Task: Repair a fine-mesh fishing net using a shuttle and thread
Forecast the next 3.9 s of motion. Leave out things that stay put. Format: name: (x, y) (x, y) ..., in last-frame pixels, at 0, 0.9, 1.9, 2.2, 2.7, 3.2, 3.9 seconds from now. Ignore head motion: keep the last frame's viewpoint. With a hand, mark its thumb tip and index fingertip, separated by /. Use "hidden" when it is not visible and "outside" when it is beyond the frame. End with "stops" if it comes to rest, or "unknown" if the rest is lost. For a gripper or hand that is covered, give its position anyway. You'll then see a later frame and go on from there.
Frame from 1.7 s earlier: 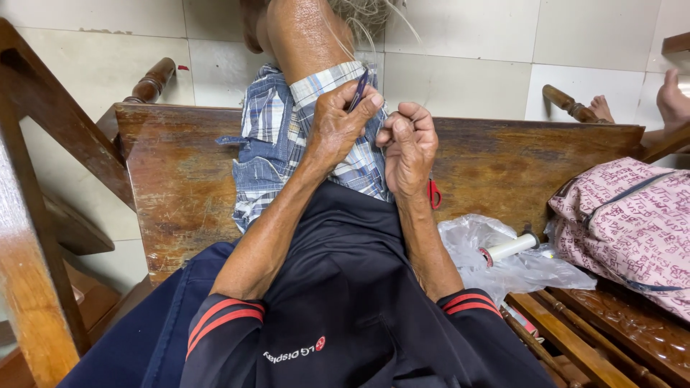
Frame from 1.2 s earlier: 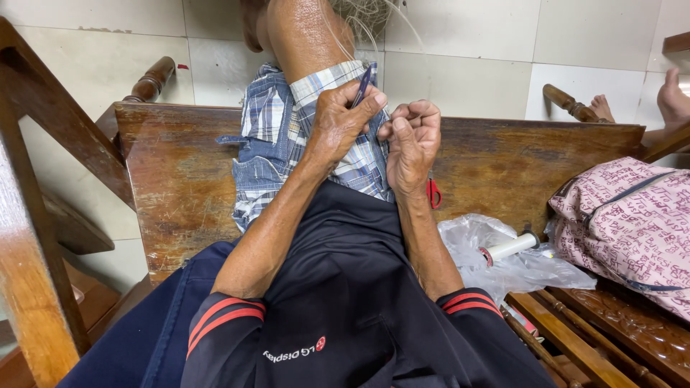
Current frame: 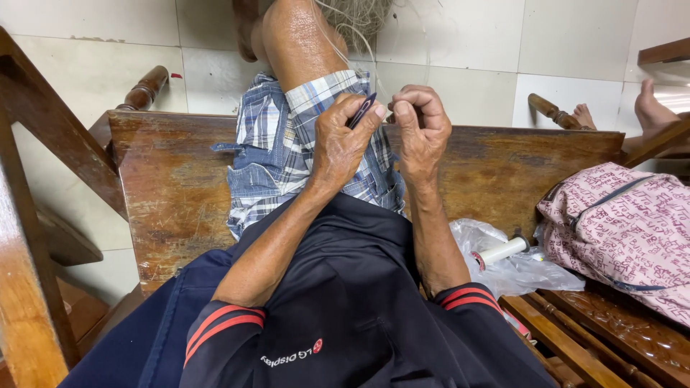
purple netting shuttle: (361, 111) (359, 111) (356, 116) (357, 117) (358, 117) (345, 91) (409, 117)
fine-mesh fishing net with white edge cord: (356, 22) (357, 17) (357, 18) (357, 18) (357, 16) (359, 10) (352, 0)
left hand: (381, 105)/(380, 105) (380, 105)/(380, 106) (376, 106)/(378, 112) (381, 112)/(381, 114) (380, 111)/(378, 115) (346, 103)/(362, 102) (392, 109)/(397, 111)
right hand: (403, 102)/(401, 98) (407, 118)/(395, 111) (394, 129)/(388, 120) (385, 124)/(388, 122) (385, 130)/(388, 126) (406, 131)/(408, 128) (407, 133)/(408, 134)

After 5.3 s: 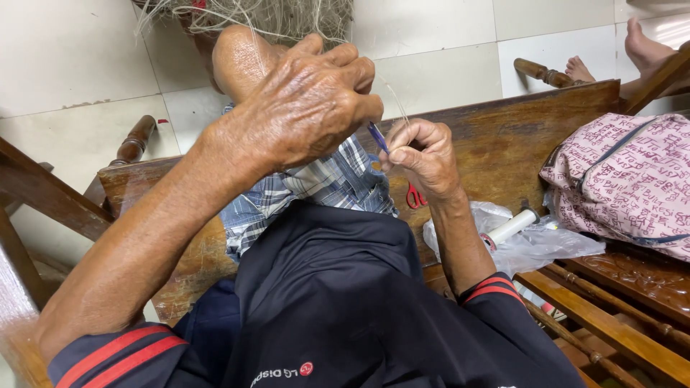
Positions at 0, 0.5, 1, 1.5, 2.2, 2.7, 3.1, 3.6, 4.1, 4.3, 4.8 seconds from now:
purple netting shuttle: (376, 136) (375, 140) (385, 170) (379, 164) (423, 278) (342, 191) (332, 213) (359, 248) (359, 247) (359, 256) (368, 301)
fine-mesh fishing net with white edge cord: (278, 17) (276, 16) (272, 17) (273, 19) (298, 37) (301, 39) (301, 36) (304, 35) (305, 40) (307, 41) (315, 42)
left hand: (364, 113)/(356, 116) (362, 134)/(370, 120) (372, 155)/(380, 150) (370, 149)/(393, 164) (417, 260)/(424, 258) (346, 201)/(349, 190) (346, 213)/(346, 209) (355, 243)/(359, 230) (352, 247)/(351, 245) (350, 253)/(348, 252) (373, 264)/(358, 274)
right hand: (392, 153)/(394, 156) (392, 158)/(389, 159) (391, 159)/(393, 156) (383, 158)/(383, 153) (366, 150)/(366, 149) (361, 139)/(360, 144) (358, 136)/(356, 140) (357, 138)/(354, 139) (355, 143)/(352, 143) (354, 146)/(352, 146) (354, 159)/(353, 161)

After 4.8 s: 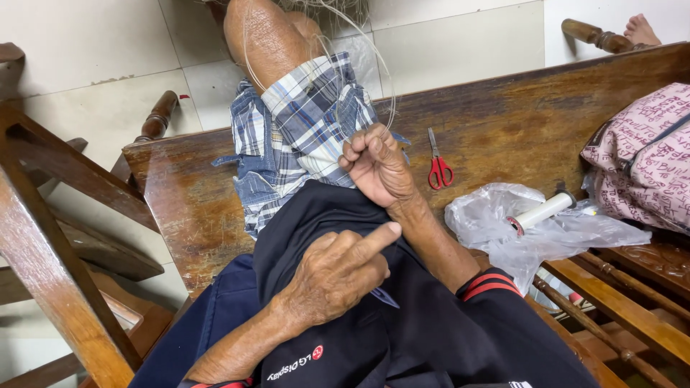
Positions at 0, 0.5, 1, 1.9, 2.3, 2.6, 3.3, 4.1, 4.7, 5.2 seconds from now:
purple netting shuttle: (382, 295) (381, 306) (310, 327) (329, 318) (367, 297) (370, 275) (358, 261) (249, 264) (300, 296) (331, 297)
fine-mesh fishing net with white edge cord: (332, 13) (331, 15) (330, 15) (322, 12) (321, 11) (319, 12) (317, 8) outside outside outside
left hand: (388, 257)/(372, 267) (389, 265)/(371, 277) (331, 293)/(340, 285) (347, 286)/(352, 285) (370, 260)/(375, 270) (378, 250)/(372, 254) (369, 236)/(370, 241) (271, 238)/(282, 225) (322, 268)/(324, 258) (349, 273)/(347, 270)
right hand: (373, 144)/(371, 145) (372, 146)/(373, 151) (367, 148)/(368, 151) (371, 145)/(373, 149) (377, 137)/(375, 133) (384, 129)/(376, 122) (404, 115)/(378, 97) (382, 134)/(360, 106) (383, 131)/(367, 117) (388, 129)/(374, 122)

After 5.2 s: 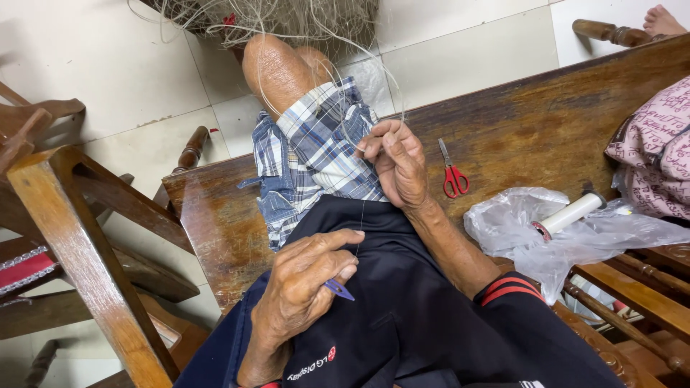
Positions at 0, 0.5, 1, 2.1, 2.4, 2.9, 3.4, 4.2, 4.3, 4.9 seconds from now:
purple netting shuttle: (337, 288) (343, 281) (342, 276) (345, 276) (347, 277) (362, 277) (353, 259) (247, 180) (260, 181) (301, 178)
left hand: (353, 265)/(352, 263) (355, 262)/(352, 262) (351, 257)/(350, 257) (353, 258)/(352, 258) (357, 261)/(355, 257) (367, 263)/(366, 261) (354, 249)/(358, 246) (256, 182)/(269, 172) (262, 184)/(274, 167) (296, 180)/(302, 173)
right hand: (388, 136)/(376, 131) (389, 132)/(377, 129) (394, 130)/(375, 126) (394, 128)/(376, 118) (389, 132)/(380, 125) (381, 131)/(380, 128) (389, 131)/(389, 132) (404, 129)/(404, 131) (406, 129)/(407, 132) (403, 137)/(402, 137)

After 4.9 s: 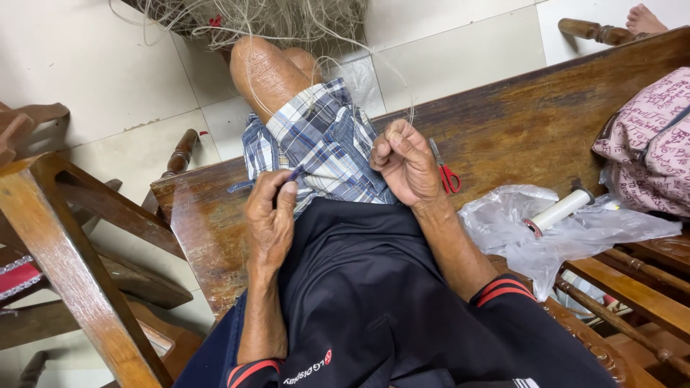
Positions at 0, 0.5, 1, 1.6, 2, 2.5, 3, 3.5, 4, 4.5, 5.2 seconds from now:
purple netting shuttle: (290, 179) (326, 143) (307, 149) (299, 154) (299, 151) (297, 151) (305, 153) (312, 147) (320, 141) (386, 133) hidden
fine-mesh fishing net with white edge cord: (276, 19) (279, 20) (273, 27) (274, 30) (273, 27) (275, 29) (272, 26) (273, 22) (273, 19) (279, 8) (284, 4)
left hand: (284, 181)/(291, 174) (327, 138)/(336, 135) (309, 145)/(314, 138) (302, 152)/(306, 144) (300, 148)/(306, 142) (299, 150)/(305, 143) (307, 151)/(311, 144) (315, 145)/(319, 138) (321, 139)/(326, 130) (368, 131)/(370, 131) (408, 117)/(398, 128)
right hand: (391, 136)/(390, 136) (375, 143)/(373, 143) (365, 140)/(363, 141) (361, 145)/(360, 145) (360, 144)/(359, 145) (357, 149)/(358, 151) (366, 142)/(365, 144) (373, 138)/(372, 141) (381, 138)/(380, 139) (400, 137)/(400, 138) (409, 145)/(411, 147)

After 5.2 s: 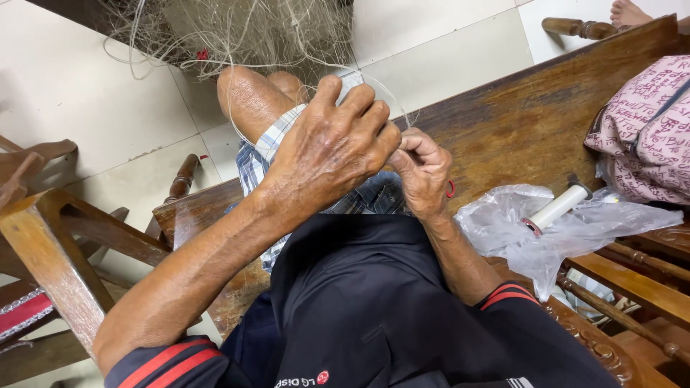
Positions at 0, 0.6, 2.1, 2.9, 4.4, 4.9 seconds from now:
purple netting shuttle: hidden hidden (400, 159) (451, 259) (371, 237) (379, 243)
fine-mesh fishing net with white edge cord: (257, 32) (255, 33) (249, 32) (237, 42) (242, 50) outside
left hand: (379, 127)/(371, 138) (379, 126)/(369, 137) (377, 132)/(391, 134) (433, 247)/(446, 242) (362, 244)/(361, 248) (374, 249)/(368, 252)
right hand: (388, 153)/(391, 155) (389, 150)/(390, 154) (389, 161)/(382, 152) (358, 152)/(358, 150) (343, 145)/(342, 146) (335, 155)/(337, 156)

